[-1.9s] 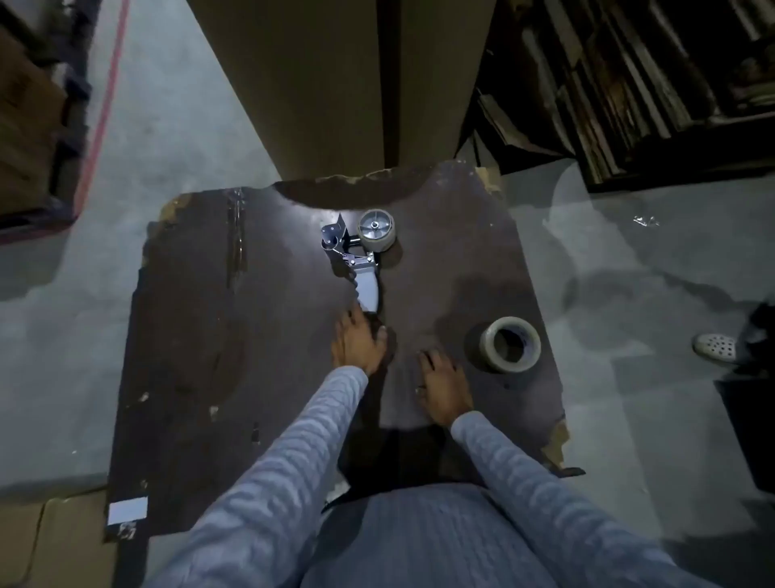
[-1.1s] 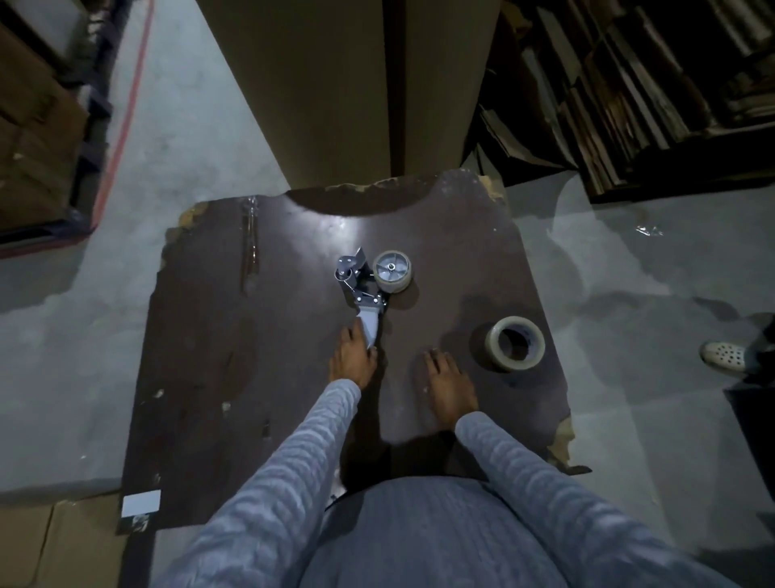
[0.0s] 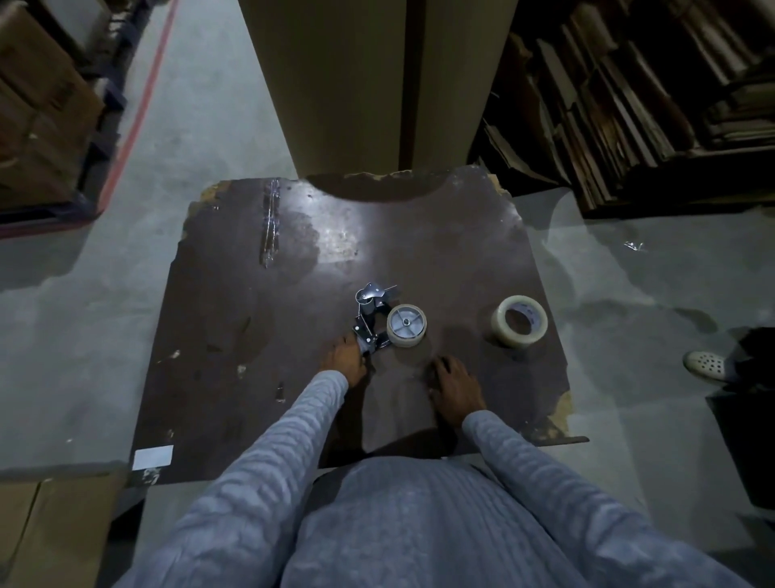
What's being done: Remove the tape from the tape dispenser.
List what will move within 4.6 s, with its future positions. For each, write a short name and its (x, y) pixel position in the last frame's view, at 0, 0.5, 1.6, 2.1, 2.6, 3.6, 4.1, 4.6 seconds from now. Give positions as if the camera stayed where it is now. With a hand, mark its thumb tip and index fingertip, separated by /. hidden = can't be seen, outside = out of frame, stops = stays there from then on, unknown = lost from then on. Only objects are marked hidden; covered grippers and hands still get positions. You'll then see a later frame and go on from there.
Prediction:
nearly empty tape roll: (407, 325) (402, 362) stops
left hand: (360, 360)/(350, 337) (351, 368)/(349, 336) (390, 362)/(381, 364) (389, 361)/(380, 362) (387, 362)/(378, 363) (391, 366)/(391, 375) (394, 371)/(390, 377) (393, 365)/(390, 380)
right hand: (435, 390)/(436, 364) (422, 380)/(420, 337) (418, 357)/(419, 355) (418, 357)/(419, 354) (417, 356)/(416, 353) (415, 372)/(422, 372) stops

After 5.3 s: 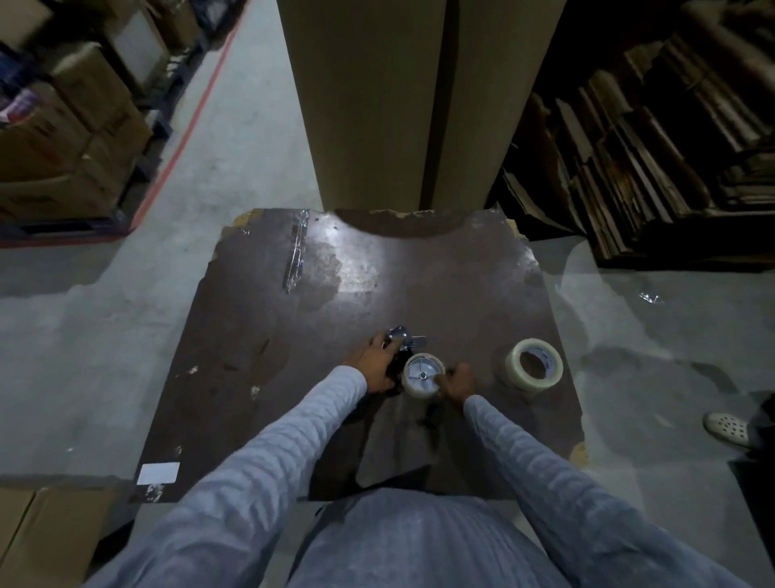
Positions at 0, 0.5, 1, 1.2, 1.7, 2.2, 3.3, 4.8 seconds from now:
nearly empty tape roll: (423, 376) (418, 353) (417, 353) (417, 354) (418, 353) (418, 349) stops
left hand: (391, 384)/(403, 335) (393, 378)/(395, 313) (393, 371)/(398, 311) (398, 371)/(404, 310) (393, 369)/(402, 310) (396, 366)/(400, 308) (399, 366)/(395, 308) (401, 368)/(393, 308)
right hand: (440, 379)/(439, 382) (410, 361)/(426, 333) (409, 359)/(416, 334) (408, 360)/(417, 329) (410, 365)/(420, 335) (405, 359)/(414, 335) (407, 359)/(413, 325) (406, 354)/(420, 325)

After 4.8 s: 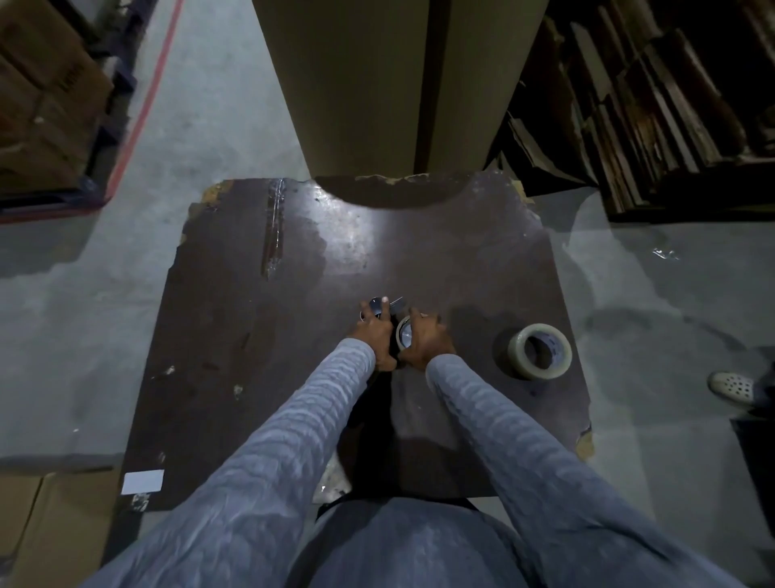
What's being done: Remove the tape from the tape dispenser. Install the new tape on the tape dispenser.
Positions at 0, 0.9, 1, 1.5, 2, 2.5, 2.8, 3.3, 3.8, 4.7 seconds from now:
tape dispenser with grey handle: (391, 330) (385, 348) (386, 334) stops
nearly empty tape roll: (409, 333) (412, 314) (392, 319) (256, 358) (208, 388) (198, 377) stops
full roll of clear tape: (539, 352) (539, 352) (539, 352) (539, 352) (539, 352) (539, 352) (539, 352) (539, 352) (538, 349) (445, 374)
left hand: (393, 367)/(382, 298) (381, 338)/(374, 305) (359, 333)/(357, 306) (222, 389)/(220, 370) (181, 426)/(179, 399) (201, 409)/(194, 382) (266, 382)/(262, 352) (435, 355)/(437, 322) (497, 373)/(496, 338) (432, 388)/(437, 367)
right hand: (397, 352)/(413, 316) (397, 344)/(412, 296) (381, 349)/(390, 300) (258, 388)/(232, 346) (205, 405)/(195, 374) (236, 379)/(218, 346) (306, 363)/(295, 327) (480, 356)/(474, 323) (536, 380)/(552, 330) (452, 405)/(469, 351)

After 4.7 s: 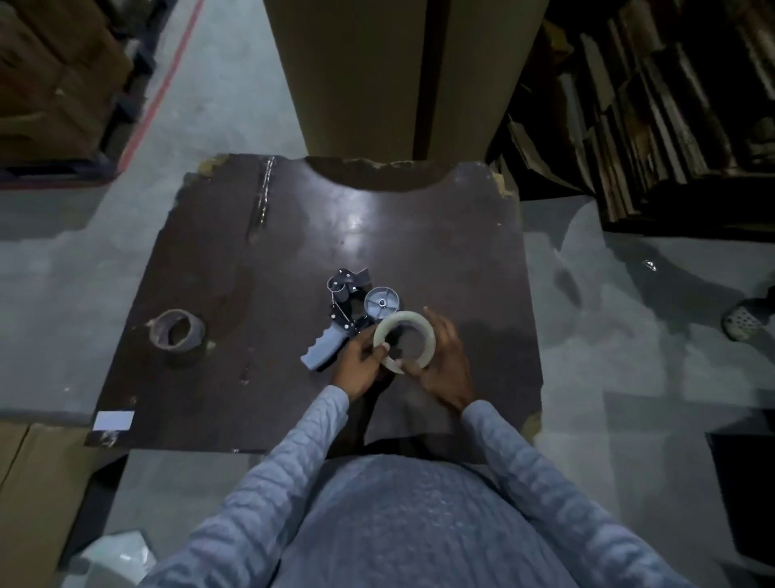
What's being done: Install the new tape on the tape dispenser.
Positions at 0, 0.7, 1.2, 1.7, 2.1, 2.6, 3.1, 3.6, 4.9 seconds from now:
full roll of clear tape: (403, 342) (382, 308) (381, 285) (387, 283) (376, 277) (387, 293) (380, 296) stops
left hand: (384, 349)/(392, 330) (383, 337)/(364, 273) (391, 310)/(374, 265) (390, 316)/(372, 258) (393, 311)/(366, 259) (392, 320)/(365, 265) (380, 327)/(365, 270) (384, 329)/(370, 275) (378, 325)/(370, 278)
right hand: (399, 363)/(422, 316) (393, 298)/(396, 280) (391, 277)/(397, 261) (398, 274)/(409, 254) (390, 268)/(399, 251) (399, 291)/(400, 290) (394, 304)/(392, 271) (379, 318)/(392, 283) (375, 319)/(390, 285)

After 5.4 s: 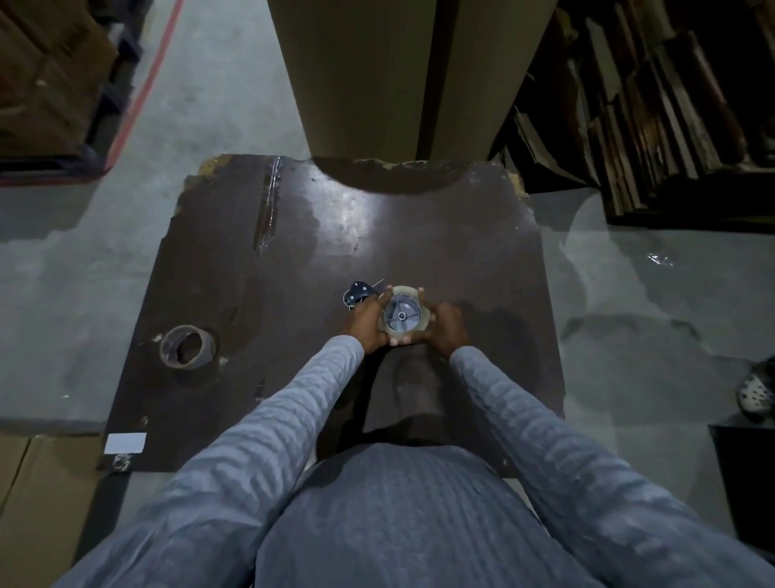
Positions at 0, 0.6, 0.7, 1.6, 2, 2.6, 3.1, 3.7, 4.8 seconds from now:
tape dispenser with grey handle: (366, 302) (367, 304) (367, 301) (370, 305) (371, 302) (373, 346) (376, 342) (376, 341) (372, 321)
left hand: (391, 338)/(389, 287) (395, 333)/(383, 283) (389, 332)/(383, 283) (394, 342)/(387, 293) (397, 349)/(387, 289) (393, 342)/(389, 297) (399, 345)/(385, 291) (401, 350)/(388, 290) (389, 339)/(387, 290)
right hand: (398, 341)/(417, 305) (404, 337)/(413, 294) (406, 336)/(415, 293) (406, 341)/(411, 294) (413, 324)/(406, 287) (402, 343)/(414, 303) (408, 330)/(412, 290) (407, 342)/(414, 300) (396, 348)/(417, 327)

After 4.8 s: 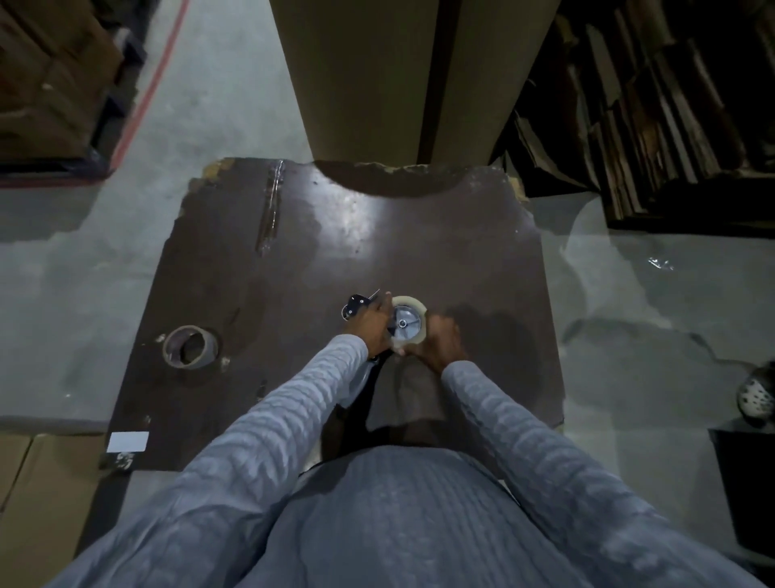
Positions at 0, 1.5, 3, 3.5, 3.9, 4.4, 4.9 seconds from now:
tape dispenser with grey handle: (373, 323) (371, 319) (389, 372) (388, 369) (395, 363) (386, 360) (377, 355)
full roll of clear tape: (404, 323) (405, 322) (395, 336) (391, 325) (403, 320) (394, 315) (377, 309)
left hand: (390, 341)/(388, 292) (391, 341)/(387, 293) (377, 363)/(363, 329) (392, 353)/(374, 331) (377, 378)/(375, 359) (382, 379)/(373, 384) (386, 343)/(349, 303)
right hand: (397, 349)/(418, 328) (413, 333)/(420, 306) (380, 388)/(398, 341) (393, 387)/(399, 328) (399, 377)/(418, 324) (390, 374)/(410, 317) (386, 377)/(388, 316)

